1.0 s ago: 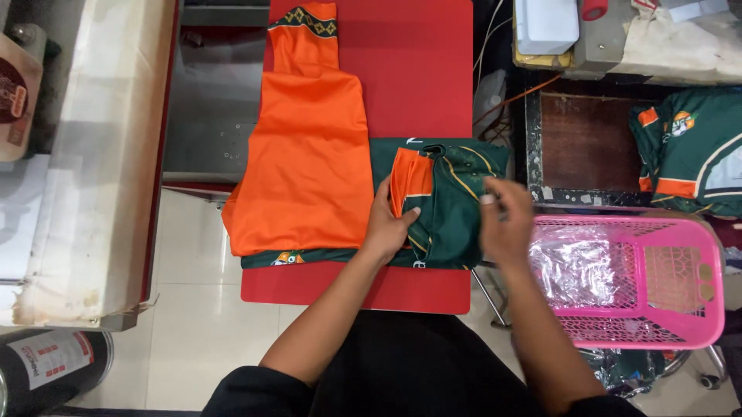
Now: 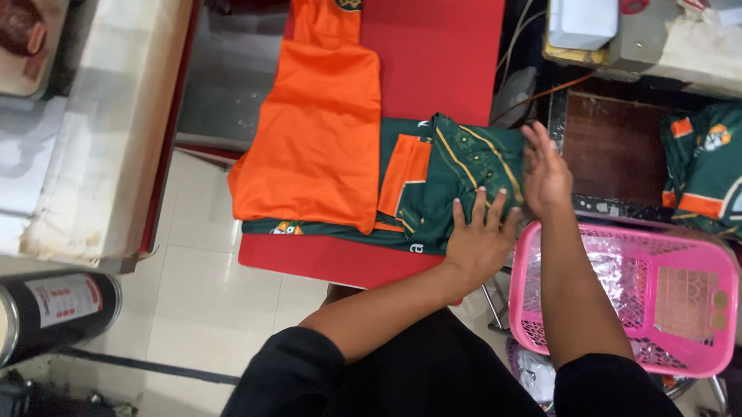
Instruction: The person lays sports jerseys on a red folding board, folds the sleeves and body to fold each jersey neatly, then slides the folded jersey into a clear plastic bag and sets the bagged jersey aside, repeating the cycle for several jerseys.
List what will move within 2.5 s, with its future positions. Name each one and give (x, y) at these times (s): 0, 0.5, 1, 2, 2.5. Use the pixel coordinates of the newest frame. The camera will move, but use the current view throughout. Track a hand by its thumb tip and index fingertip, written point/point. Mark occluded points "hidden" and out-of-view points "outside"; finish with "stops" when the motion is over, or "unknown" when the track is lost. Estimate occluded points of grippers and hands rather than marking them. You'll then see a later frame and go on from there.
green and orange jersey: (373, 171) (326, 143) (317, 145) (331, 147) (325, 146)
left hand: (510, 233)/(518, 201) (310, 199)/(310, 159) (240, 189)/(256, 186) (282, 231)/(247, 221) (290, 241)/(271, 230)
right hand: (554, 132)/(535, 114) (371, 51)/(377, 62) (332, 88)/(348, 62) (382, 120)/(397, 75) (271, 129)/(273, 107)

